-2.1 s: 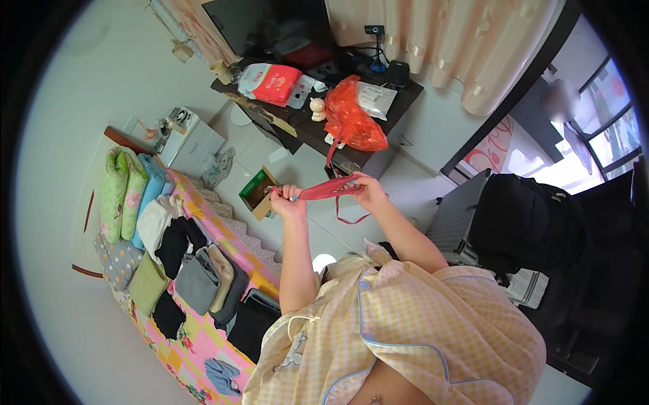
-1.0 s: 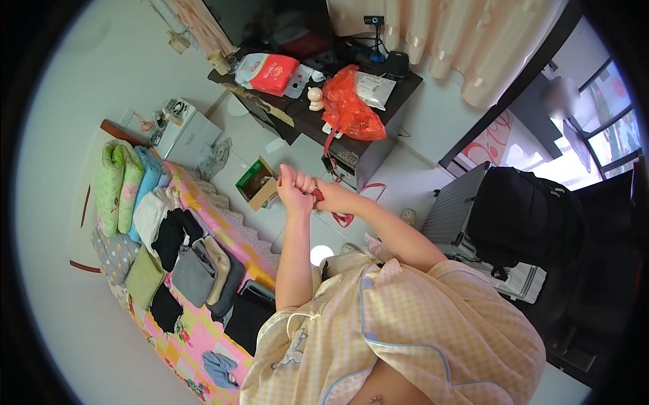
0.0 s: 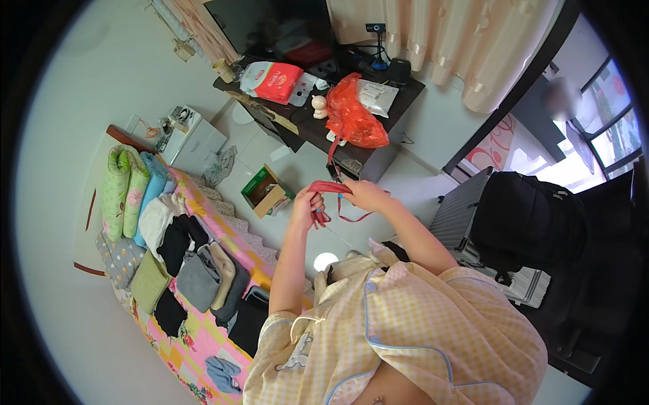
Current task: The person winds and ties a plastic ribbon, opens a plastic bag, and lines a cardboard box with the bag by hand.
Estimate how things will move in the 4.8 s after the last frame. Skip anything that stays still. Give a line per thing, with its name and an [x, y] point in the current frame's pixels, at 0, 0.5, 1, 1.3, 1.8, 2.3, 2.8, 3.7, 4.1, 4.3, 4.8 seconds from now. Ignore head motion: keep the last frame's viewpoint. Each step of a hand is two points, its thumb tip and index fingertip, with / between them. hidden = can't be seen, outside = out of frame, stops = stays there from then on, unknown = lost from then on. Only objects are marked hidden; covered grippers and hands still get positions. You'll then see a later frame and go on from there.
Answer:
red plastic ribbon: [324, 188] [321, 191] [308, 203] [313, 207] [297, 200] [330, 151] [338, 147] [291, 196] [314, 225] [315, 226] [337, 234]
left hand: [318, 190]/[322, 192] [320, 179]/[324, 182] [283, 185]/[296, 195] [286, 183]/[297, 195] [271, 178]/[280, 192] [324, 128]/[327, 138] [334, 118]/[340, 124] [238, 228]/[242, 229] [310, 226]/[312, 211] [308, 229]/[310, 223] [326, 241]/[319, 219]
right hand: [345, 196]/[347, 189] [330, 202]/[334, 191] [322, 212]/[324, 203] [334, 218]/[333, 214] [340, 130]/[341, 132] [342, 135]/[338, 135] [365, 170]/[358, 167] [369, 173]/[374, 172] [323, 223]/[321, 218] [340, 219]/[338, 213] [370, 215]/[369, 209]

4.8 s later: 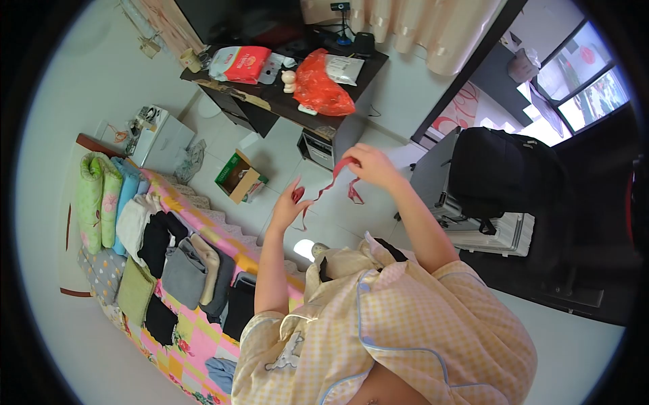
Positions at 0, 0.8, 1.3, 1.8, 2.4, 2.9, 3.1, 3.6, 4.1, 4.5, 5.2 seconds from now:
red plastic ribbon: [322, 190] [389, 186] [390, 208] [374, 221] [363, 215] [360, 204] [346, 208] [343, 217] [339, 216] [328, 206] [338, 204]
left hand: [310, 201]/[301, 181] [396, 195]/[397, 199] [392, 218]/[391, 220] [379, 223]/[378, 227] [362, 223]/[359, 226] [369, 208]/[366, 213] [359, 203]/[358, 211] [347, 215]/[349, 222] [339, 212]/[341, 220] [329, 211]/[330, 218] [347, 189]/[345, 193]
right hand: [353, 163]/[351, 159] [404, 180]/[393, 178] [409, 164]/[404, 161] [391, 214]/[377, 192] [420, 164]/[417, 163] [376, 204]/[364, 186] [369, 206]/[360, 197] [389, 183]/[385, 182] [412, 171]/[411, 172] [423, 167]/[423, 168] [356, 204]/[354, 208]

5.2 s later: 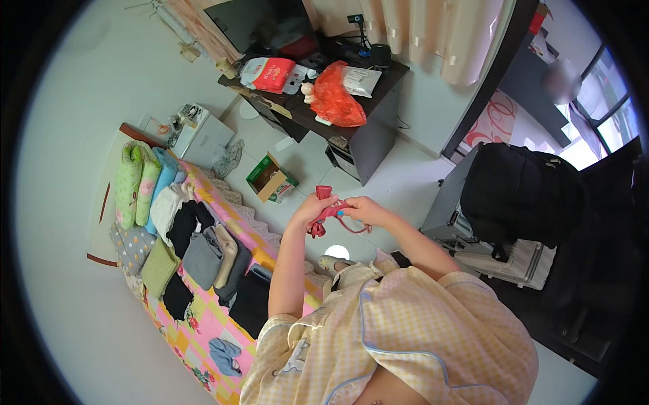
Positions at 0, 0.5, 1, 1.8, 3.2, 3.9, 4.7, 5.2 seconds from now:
red plastic ribbon: [327, 211] [330, 192] [335, 196] [288, 208] [322, 198] [315, 204] [316, 231] [293, 220]
left hand: [336, 198]/[335, 201] [330, 181]/[335, 179] [328, 181]/[335, 174] [189, 232]/[196, 231] [288, 218]/[284, 219] [212, 261]/[221, 264] [228, 245]/[238, 246] [298, 212]/[297, 201]
right hand: [343, 212]/[343, 216] [343, 200]/[346, 209] [354, 204]/[357, 213] [391, 194]/[393, 194] [389, 170]/[386, 165] [471, 141]/[467, 141] [403, 140]/[401, 128] [301, 212]/[303, 210]

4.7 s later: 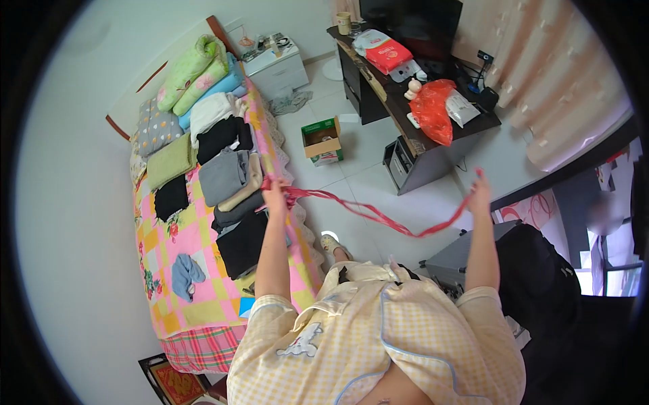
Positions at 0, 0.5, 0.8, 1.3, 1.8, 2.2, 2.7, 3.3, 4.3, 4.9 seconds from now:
red plastic ribbon: [365, 211] [362, 189] [371, 200] [350, 192] [357, 194] [359, 195] [363, 195] [377, 199] [377, 205] [388, 203]
left hand: [272, 177]/[280, 183] [374, 186]/[377, 175] [382, 191]/[386, 184] [268, 164]/[279, 169] [279, 175]/[289, 179] [280, 188]/[288, 189] [282, 200]/[290, 201] [326, 182]/[327, 191] [382, 202]/[382, 186] [386, 189]/[388, 208]
right hand: [475, 180]/[478, 169] [372, 186]/[375, 186] [378, 193]/[381, 190] [423, 221]/[420, 210] [441, 206]/[436, 198] [446, 201]/[445, 193] [441, 184]/[439, 178] [481, 186]/[478, 182] [382, 206]/[394, 178] [392, 196]/[391, 189]

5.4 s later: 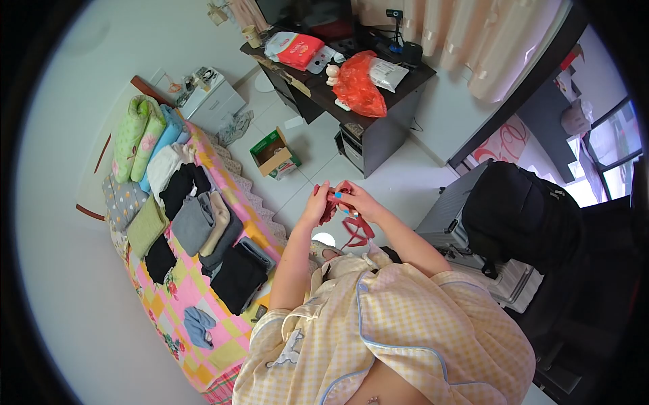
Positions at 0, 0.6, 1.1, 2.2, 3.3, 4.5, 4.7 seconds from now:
red plastic ribbon: [334, 201] [334, 197] [333, 192] [329, 197] [333, 195] [334, 199] [350, 215]
left hand: [325, 181]/[337, 201] [330, 187]/[341, 203] [324, 184]/[333, 195] [322, 193]/[326, 198] [325, 187]/[331, 192] [328, 193]/[335, 198] [346, 200]/[349, 206]
right hand: [339, 195]/[340, 196] [338, 195]/[343, 192] [338, 196]/[339, 182] [335, 211]/[339, 207] [343, 212]/[345, 211] [342, 214]/[341, 218] [354, 213]/[354, 210]

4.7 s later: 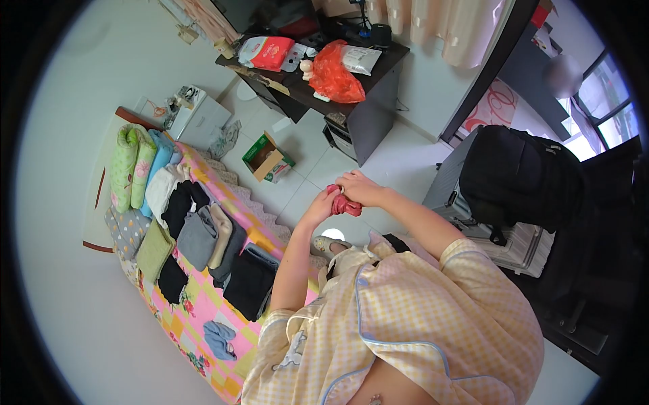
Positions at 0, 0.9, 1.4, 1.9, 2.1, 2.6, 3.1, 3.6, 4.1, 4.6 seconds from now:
red plastic ribbon: [343, 202] [342, 180] [340, 180] [333, 183] [335, 181] [342, 177] [341, 181] [337, 185] [344, 189] [347, 197]
left hand: [336, 187]/[340, 193] [334, 182]/[329, 183] [332, 169]/[324, 177] [313, 169]/[326, 173] [316, 175]/[328, 165] [336, 175]/[339, 167] [337, 180]/[341, 172] [331, 176]/[335, 172] [341, 179]/[345, 182] [345, 190]/[342, 187]
right hand: [347, 199]/[346, 197] [343, 178]/[350, 160] [348, 176]/[344, 168] [343, 175]/[338, 161] [348, 168]/[344, 157] [351, 166]/[354, 171] [350, 175]/[345, 171] [345, 179]/[342, 174] [346, 182]/[345, 181] [343, 189]/[347, 181]

